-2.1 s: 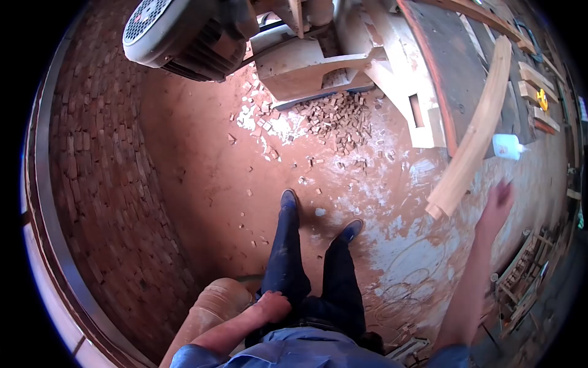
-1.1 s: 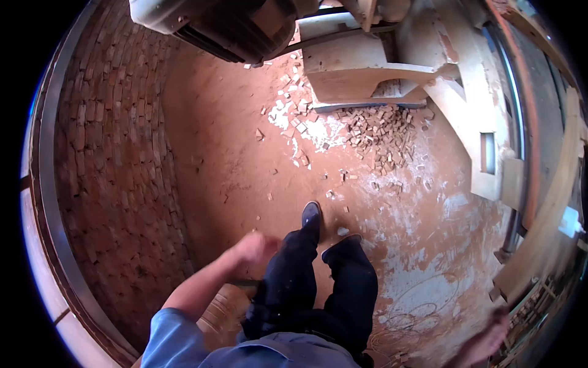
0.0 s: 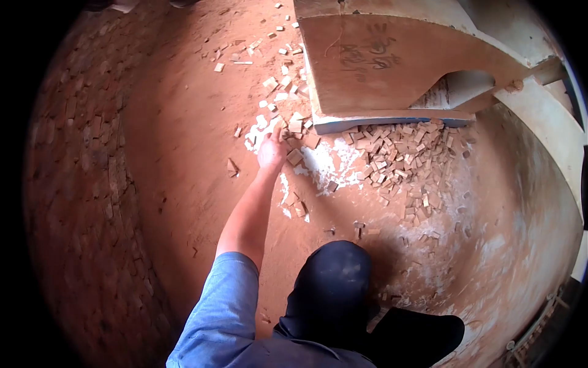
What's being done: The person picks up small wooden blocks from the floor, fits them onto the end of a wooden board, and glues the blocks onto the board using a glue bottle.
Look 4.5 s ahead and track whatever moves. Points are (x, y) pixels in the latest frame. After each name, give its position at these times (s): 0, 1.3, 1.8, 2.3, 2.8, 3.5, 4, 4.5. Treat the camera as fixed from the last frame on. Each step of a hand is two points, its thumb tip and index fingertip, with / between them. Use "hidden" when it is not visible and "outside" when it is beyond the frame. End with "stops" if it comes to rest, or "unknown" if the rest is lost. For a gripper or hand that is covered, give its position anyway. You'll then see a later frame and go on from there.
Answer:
small wooden block: hidden (406, 215) (535, 297) (385, 209) hidden hidden hidden hidden
left hand: (283, 143)/(278, 129) (416, 233)/(423, 199) (526, 314)/(541, 281) (398, 223)/(394, 194) (262, 231)/(265, 227) (299, 219)/(290, 207) (303, 212)/(293, 207) (293, 218)/(284, 190)

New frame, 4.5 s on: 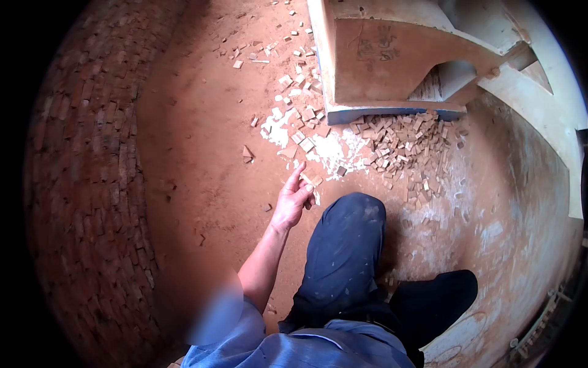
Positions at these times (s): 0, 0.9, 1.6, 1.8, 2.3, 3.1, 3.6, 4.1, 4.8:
small rectangular wooden block: (311, 177) (315, 171) (401, 160) (436, 169) (510, 213) hidden hidden hidden hidden
left hand: (313, 186)/(303, 164) (320, 180)/(314, 166) (407, 174)/(405, 135) (446, 189)/(439, 139) (513, 237)/(522, 209) unknown

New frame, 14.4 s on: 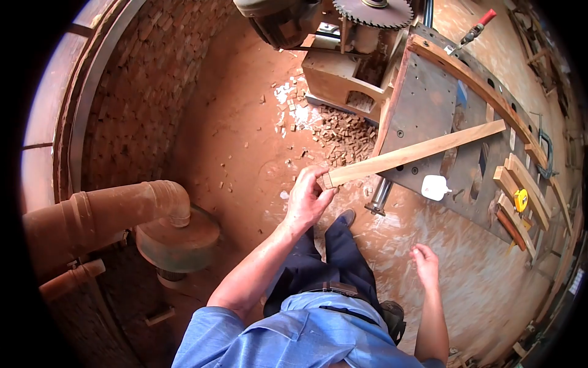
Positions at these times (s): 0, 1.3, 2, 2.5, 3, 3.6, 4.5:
white glue bottle: (435, 188) (436, 187) (438, 186) (428, 193) (380, 202) (358, 201) (356, 199)
right hand: (414, 251)/(414, 246) (427, 194)/(441, 180) (432, 189)/(439, 180) (421, 198)/(425, 183) (376, 210)/(377, 196) (357, 211)/(362, 203) (356, 209)/(364, 200)

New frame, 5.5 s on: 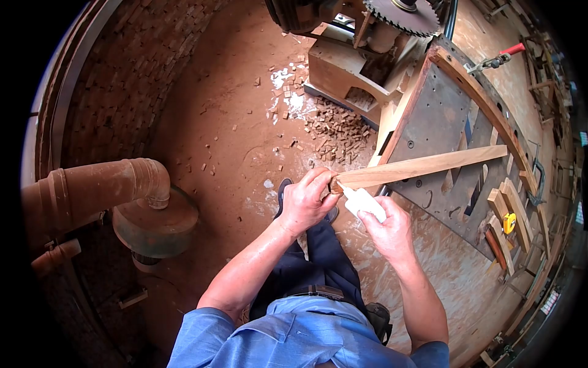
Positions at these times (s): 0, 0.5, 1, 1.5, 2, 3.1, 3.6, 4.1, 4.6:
white glue bottle: (363, 204) (365, 209) (430, 210) (439, 198) stops
left hand: (336, 194)/(334, 173) (336, 193)/(335, 174) (335, 190)/(334, 173) (335, 192)/(333, 175) (336, 191)/(333, 174) (339, 200)/(334, 167) (327, 194)/(321, 159) (324, 189)/(319, 177) (330, 191)/(325, 191)
right hand: (362, 212)/(370, 202) (363, 216)/(369, 207) (419, 215)/(428, 200) (431, 201)/(445, 194) (378, 197)/(390, 172) (373, 189)/(379, 165) (372, 189)/(378, 165) (372, 189)/(381, 156) (375, 191)/(375, 161)

